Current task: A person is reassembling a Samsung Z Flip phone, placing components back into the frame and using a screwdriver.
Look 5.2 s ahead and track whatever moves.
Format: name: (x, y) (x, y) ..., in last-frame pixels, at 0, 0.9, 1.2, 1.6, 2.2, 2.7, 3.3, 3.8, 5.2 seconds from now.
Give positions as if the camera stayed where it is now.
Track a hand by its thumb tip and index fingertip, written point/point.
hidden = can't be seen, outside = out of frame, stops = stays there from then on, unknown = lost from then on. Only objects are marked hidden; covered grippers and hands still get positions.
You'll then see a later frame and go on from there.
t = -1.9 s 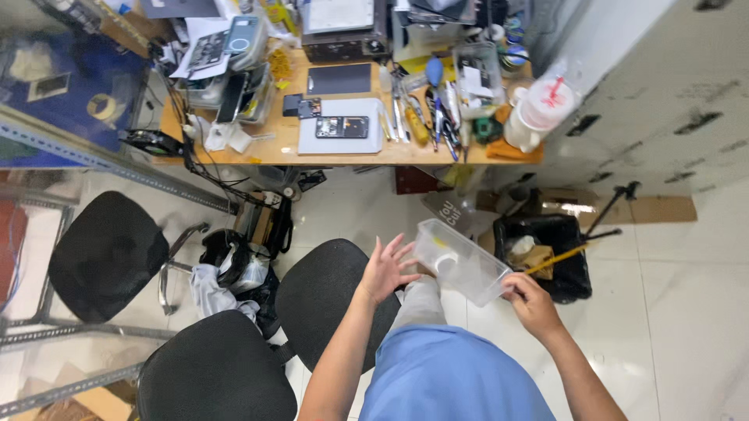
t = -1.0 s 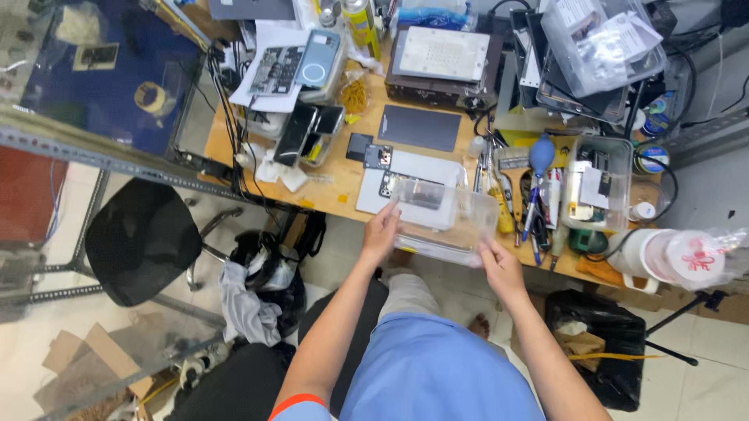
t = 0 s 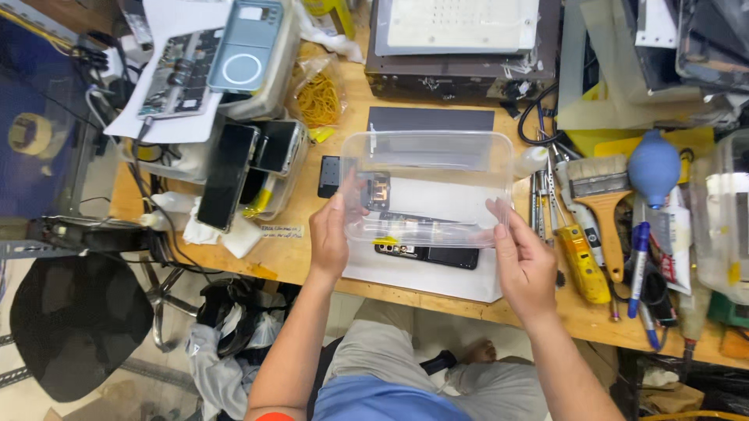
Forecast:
clear plastic tub with yellow tape: (426, 189) (394, 217) (390, 218) (392, 227) (370, 215) (373, 214) (323, 238) (336, 291) (316, 271)
clear plastic tub of parts and paper slips: (726, 216) (726, 216) (726, 216) (726, 216) (726, 216) (726, 216) (726, 216) (726, 216) outside
left hand: (338, 205)/(357, 180) (318, 255)/(319, 219) (316, 263)/(317, 230) (314, 260)/(319, 229) (304, 251)/(312, 224) (308, 250)/(315, 222) (265, 266)/(283, 241) (266, 284)/(290, 263) (359, 390)/(365, 361)
right hand: (504, 232)/(501, 207) (461, 251)/(456, 230) (459, 250)/(452, 231) (462, 266)/(456, 247) (448, 251)/(442, 231) (451, 246)/(445, 227) (671, 251)/(718, 238) unknown

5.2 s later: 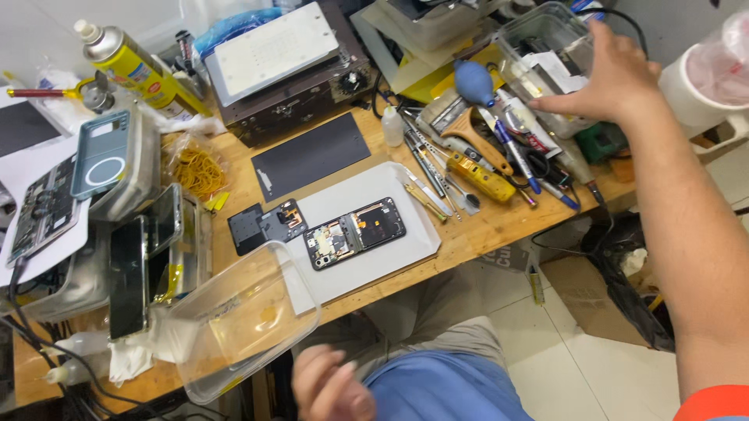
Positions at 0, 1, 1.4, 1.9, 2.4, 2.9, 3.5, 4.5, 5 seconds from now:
clear plastic tub of parts and paper slips: (555, 64) (604, 4) (599, 16) (609, 9) (618, 2) (622, 14) outside hidden hidden
white paper sheet: hidden (606, 77) (606, 77) (592, 57) (599, 82) (600, 83) (602, 49) (365, 254) (211, 334)
left hand: (353, 405)/(346, 373) (515, 62)/(505, 60) (510, 60)/(506, 49) (525, 26)/(518, 19) (551, 36)/(543, 37) (579, 78)/(564, 62) (583, 35)/(569, 50) (408, 244)/(403, 231) (228, 358)/(214, 351)
right hand: (538, 107)/(595, 22) (595, 24)/outside (592, 42)/outside (599, 30)/outside (606, 31)/outside (614, 28)/outside (633, 19)/outside (489, 210)/(472, 147) (301, 282)/(283, 259)

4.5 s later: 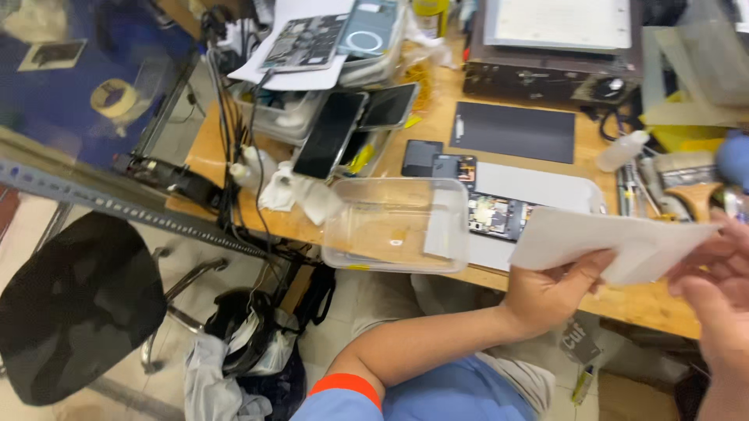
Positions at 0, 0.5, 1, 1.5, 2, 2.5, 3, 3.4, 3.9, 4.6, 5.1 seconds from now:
clear plastic tub with yellow tape: (396, 225) (396, 225) (404, 220) (401, 219) (400, 217) (397, 218) (375, 214) stops
white paper sheet: (609, 246) (388, 214) (397, 222) (397, 223) (395, 224) (393, 226) (376, 226) stops
phone back cover with camera holes: (454, 171) (454, 171) (454, 171) (458, 160) (455, 158) (464, 149) (427, 193) (378, 192) (369, 219) (375, 236) (365, 243)
plain black square phone back cover: (421, 159) (421, 159) (421, 159) (421, 159) (421, 159) (421, 159) (421, 159) (421, 159) (421, 159) (424, 150) (446, 150)
left hand: (606, 263)/(604, 249) (368, 245)/(359, 232) (389, 277)/(399, 252) (393, 279)/(396, 253) (393, 278)/(395, 253) (395, 277)/(397, 255) (387, 235)/(379, 195) (389, 236)/(367, 178) (359, 257)/(366, 200) (359, 267)/(361, 225) (362, 299)/(375, 261)
right hand: (680, 288)/(716, 219) (453, 228)/(450, 199) (464, 192)/(462, 144) (460, 192)/(453, 145) (459, 193)/(450, 142) (459, 181)/(460, 126) (429, 232)/(409, 155) (375, 222)/(381, 161) (426, 201)/(420, 184) (434, 165)/(436, 125) (476, 152)/(475, 151)

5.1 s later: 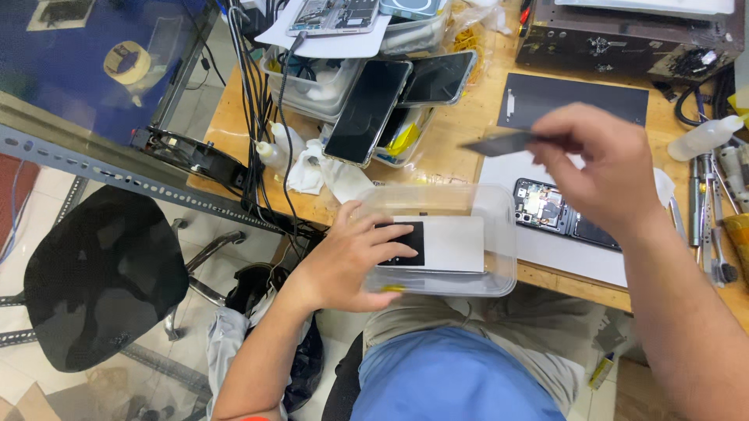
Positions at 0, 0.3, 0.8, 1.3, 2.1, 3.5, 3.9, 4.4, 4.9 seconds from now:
clear plastic tub with yellow tape: (437, 240) (438, 232) (440, 229) (527, 224) (534, 107) stops
white paper sheet: (438, 243) (438, 243) (438, 243) (512, 235) (516, 126) stops
phone back cover with camera holes: (404, 243) (403, 232) (403, 232) (467, 222) (490, 127) stops
plain black square phone back cover: (501, 144) (454, 233) (455, 241) (530, 247) (542, 138) stops
opened flip phone frame: (566, 215) (566, 215) (566, 215) (566, 215) (566, 215) (579, 215) (586, 212) (571, 212) (568, 215)
gold precision screwdriver: (672, 233) (672, 233) (672, 233) (672, 233) (672, 233) (672, 233) (680, 239) (731, 245) (638, 206)
left hand: (398, 301)/(413, 262) (392, 280)/(407, 267) (396, 272)/(411, 269) (454, 255)/(477, 261) (510, 176)/(516, 153) (508, 238)/(506, 198) (562, 253)/(561, 210) (539, 245)/(545, 205) (541, 247)/(553, 204)
right hand: (536, 147)/(535, 146) (475, 232)/(468, 231) (484, 228)/(457, 229) (653, 201)/(630, 193) (650, 171)/(654, 155) (693, 287)/(698, 285) (667, 269)/(680, 243) outside (606, 216)/(659, 203)

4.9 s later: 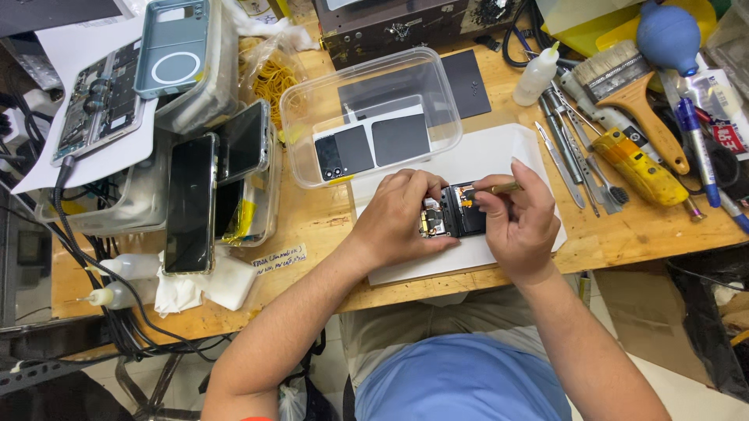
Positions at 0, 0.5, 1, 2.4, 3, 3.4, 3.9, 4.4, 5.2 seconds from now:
opened flip phone frame: (452, 210) (454, 216) (454, 216) (457, 216) (455, 217) (438, 202) stops
gold precision screwdriver: (497, 188) (497, 180) (482, 177) (473, 176) (454, 172) (442, 169) (475, 138) (429, 87) (392, 104)
left hand: (448, 247)/(435, 204) (452, 253)/(438, 209) (459, 260)/(440, 208) (395, 56)/(398, 23) (450, 252)/(430, 210) (434, 236)/(411, 199) (439, 240)/(400, 175) (333, 159)/(344, 121) (347, 146)/(354, 109)
right hand: (484, 199)/(519, 170) (489, 188)/(512, 160) (467, 191)/(487, 154) (475, 168)/(486, 164) (465, 191)/(451, 186) (446, 171)/(443, 169) (473, 146)/(471, 140) (432, 87)/(432, 76) (410, 117)/(389, 108)

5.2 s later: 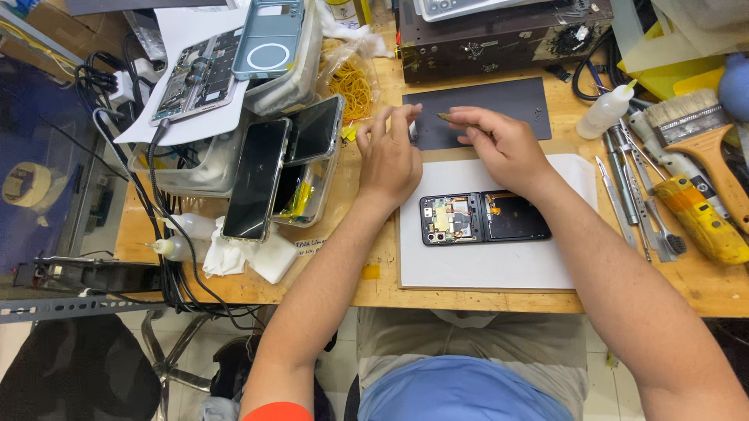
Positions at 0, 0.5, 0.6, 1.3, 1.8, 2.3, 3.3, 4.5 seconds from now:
opened flip phone frame: (485, 218) (485, 218) (485, 218) (485, 218) (485, 218) (485, 218) (467, 220) (474, 220)
gold precision screwdriver: (456, 118) (457, 122) (461, 121) (530, 90) (534, 89) (533, 93) (536, 101) (622, 199)
left hand: (404, 152)/(418, 118) (406, 153)/(419, 115) (400, 150)/(413, 116) (475, 211)/(482, 205) (478, 213)/(483, 209) (473, 214)/(481, 209) (447, 263)/(471, 183) (447, 255)/(455, 201)
right hand: (471, 133)/(452, 122) (475, 136)/(454, 123) (479, 136)/(460, 122) (541, 98)/(533, 77) (546, 96)/(538, 75) (541, 99)/(532, 79) (530, 108)/(535, 92) (609, 204)/(615, 198)

